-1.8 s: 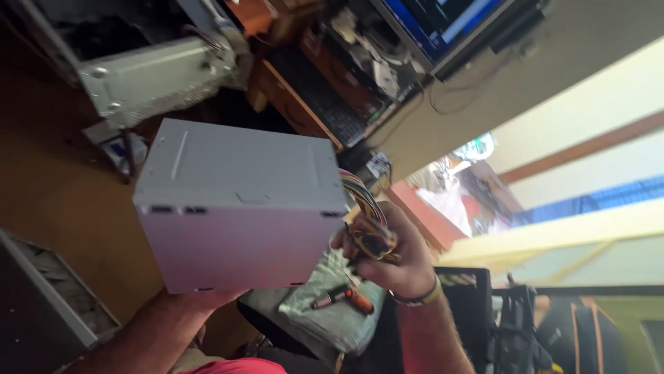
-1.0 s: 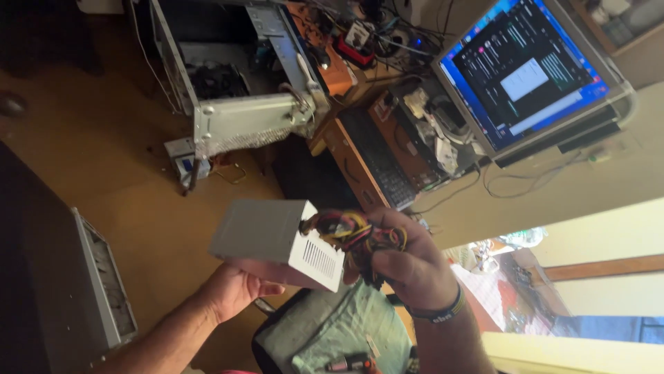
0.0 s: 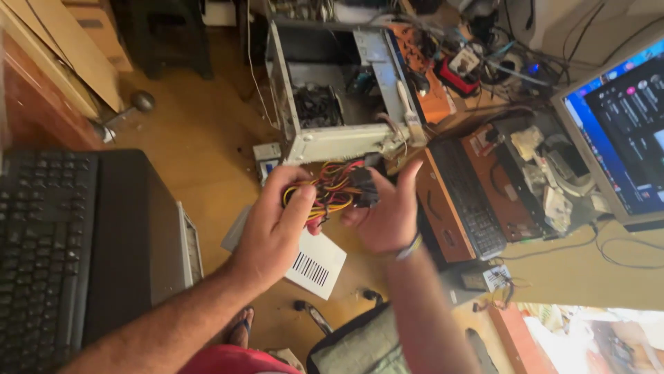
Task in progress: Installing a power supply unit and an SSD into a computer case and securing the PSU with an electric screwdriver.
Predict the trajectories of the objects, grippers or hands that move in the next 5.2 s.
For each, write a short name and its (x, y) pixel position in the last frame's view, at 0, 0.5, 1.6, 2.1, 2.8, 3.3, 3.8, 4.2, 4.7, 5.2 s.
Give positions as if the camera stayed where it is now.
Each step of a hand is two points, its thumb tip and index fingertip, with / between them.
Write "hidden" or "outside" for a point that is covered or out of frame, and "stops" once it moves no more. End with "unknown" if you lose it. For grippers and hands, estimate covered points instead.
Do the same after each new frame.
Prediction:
grey power supply unit with cables: (301, 258) (269, 229) (267, 104) (208, 87) (214, 90) (210, 93) (192, 96) (209, 111) (203, 122) (194, 124)
left hand: (312, 194)/(316, 190) (290, 180)/(282, 169) (301, 44)/(284, 42) (259, 14)/(244, 11) (256, 21)/(243, 17) (248, 20)/(248, 17) (245, 20)/(243, 21) (256, 26)/(247, 36) (256, 31)/(244, 33) (248, 39)/(230, 41)
right hand: (397, 184)/(330, 220) (295, 186)/(298, 186) (316, 55)/(320, 86) (287, 31)/(277, 64) (281, 41)/(275, 58) (279, 50)/(277, 46) (271, 51)/(275, 44) (278, 54)/(282, 56) (286, 47)/(291, 46) (273, 62)/(285, 77)

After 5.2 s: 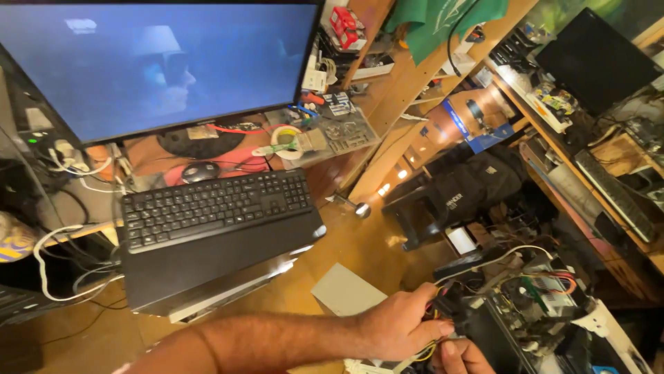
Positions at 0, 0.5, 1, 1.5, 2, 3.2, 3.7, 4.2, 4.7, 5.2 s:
grey power supply unit with cables: (351, 294) (370, 310) (383, 306) (371, 314) (360, 338) hidden hidden hidden (387, 276) (475, 340)
thin twist tie: hidden hidden hidden hidden (457, 319) (356, 121) (350, 111) hidden hidden hidden
left hand: (445, 321)/(435, 300) (443, 330)/(442, 315) (444, 335)/(445, 316) (445, 343)/(454, 327) (423, 347)/(429, 329) unknown
right hand: (442, 341)/(436, 358) (447, 356)/(443, 365) (480, 361)/(464, 369) (434, 352)/(428, 338) (478, 331)/(472, 334) (367, 117)/(365, 125) (358, 108)/(354, 120) (386, 116)/(378, 122) (417, 295)/(401, 267) outside/(429, 339)

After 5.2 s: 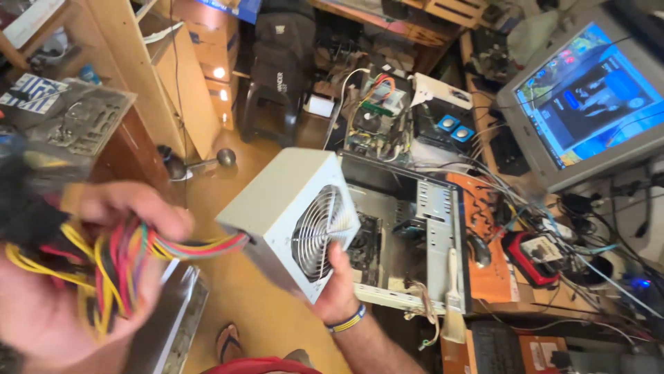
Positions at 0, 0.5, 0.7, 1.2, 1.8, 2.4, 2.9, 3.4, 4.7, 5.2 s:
grey power supply unit with cables: (293, 220) (380, 221) (369, 237) (246, 321) (256, 228) (395, 201) (404, 169) (386, 182) (371, 174) (368, 180)
left hand: (27, 228)/(107, 211) (207, 277)/(220, 275) (210, 274)/(223, 267) outside/(189, 249) outside/(258, 152) (379, 247)/(419, 122) (373, 184)/(401, 143) (357, 195)/(380, 165) (355, 179)/(357, 157) (357, 171)/(347, 174)
right hand: (334, 247)/(297, 233) (378, 290)/(399, 245) (361, 304)/(370, 269) (249, 371)/(351, 211) (302, 347)/(281, 320) (543, 336)/(508, 305) (483, 226)/(480, 207) (415, 198)/(417, 187) (387, 191)/(391, 183) (385, 186)/(387, 205)

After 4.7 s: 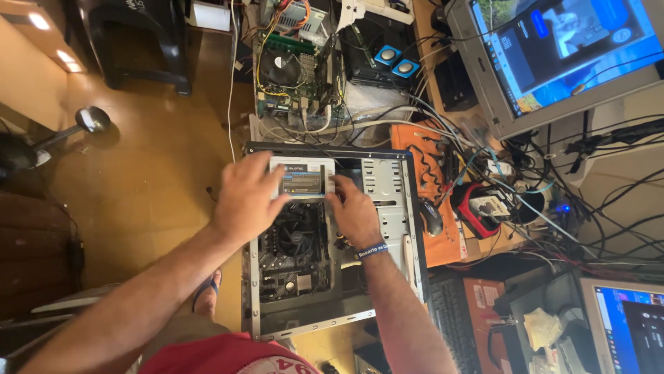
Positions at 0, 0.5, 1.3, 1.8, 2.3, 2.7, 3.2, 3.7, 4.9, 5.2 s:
grey power supply unit with cables: (302, 179) (299, 178) (298, 179) (292, 181) (306, 178) (316, 177) (286, 173) (283, 171) (289, 181) (289, 181)
left hand: (282, 196)/(279, 166) (283, 178)/(270, 180) (282, 171)/(271, 172) (277, 169)/(267, 168) (284, 167)/(275, 171) (265, 152)/(279, 164) (252, 163)/(253, 170) (247, 161)/(245, 149) unknown
right hand: (327, 195)/(330, 179) (323, 181)/(329, 197) (326, 177)/(326, 198) (319, 172)/(325, 195) (333, 170)/(338, 188) (322, 171)/(351, 187) (310, 168)/(318, 174) (305, 173)/(311, 177) (432, 326)/(416, 297) (485, 339)/(474, 328)

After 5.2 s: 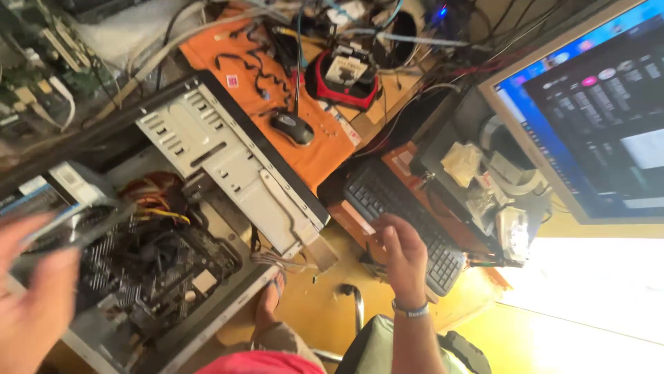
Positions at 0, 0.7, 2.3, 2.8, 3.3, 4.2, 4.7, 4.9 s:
orange and black electric screwdriver: hidden hidden (411, 307) (412, 317) (417, 348) outside outside outside
right hand: (387, 231)/(378, 223) (414, 282)/(405, 275) (389, 314)/(402, 321) unknown

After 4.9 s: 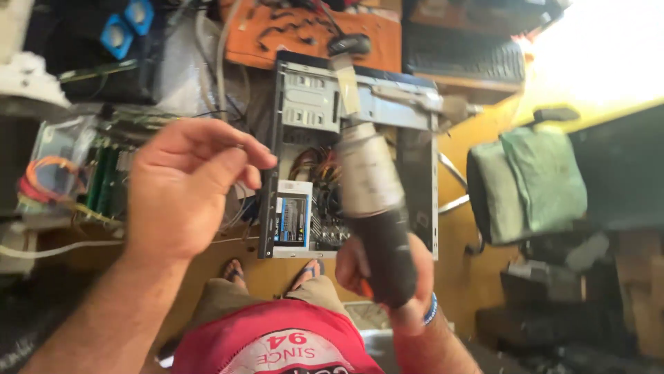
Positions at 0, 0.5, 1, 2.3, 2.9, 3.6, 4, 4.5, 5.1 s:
orange and black electric screwdriver: (376, 208) (214, 342) outside outside outside (284, 344) (287, 336) stops
small screw: hidden hidden (223, 271) (265, 304) (308, 297) (311, 273) (313, 269) stops
left hand: (250, 160)/(246, 146) (192, 190)/(210, 192) (218, 264)/(233, 263) (283, 276)/(320, 219) (291, 261)/(322, 215) (294, 259)/(322, 221) stops
right hand: (411, 327)/(372, 285) outside/(219, 345) outside outside outside outside/(273, 349) outside/(275, 340) outside/(274, 338) outside/(274, 340)

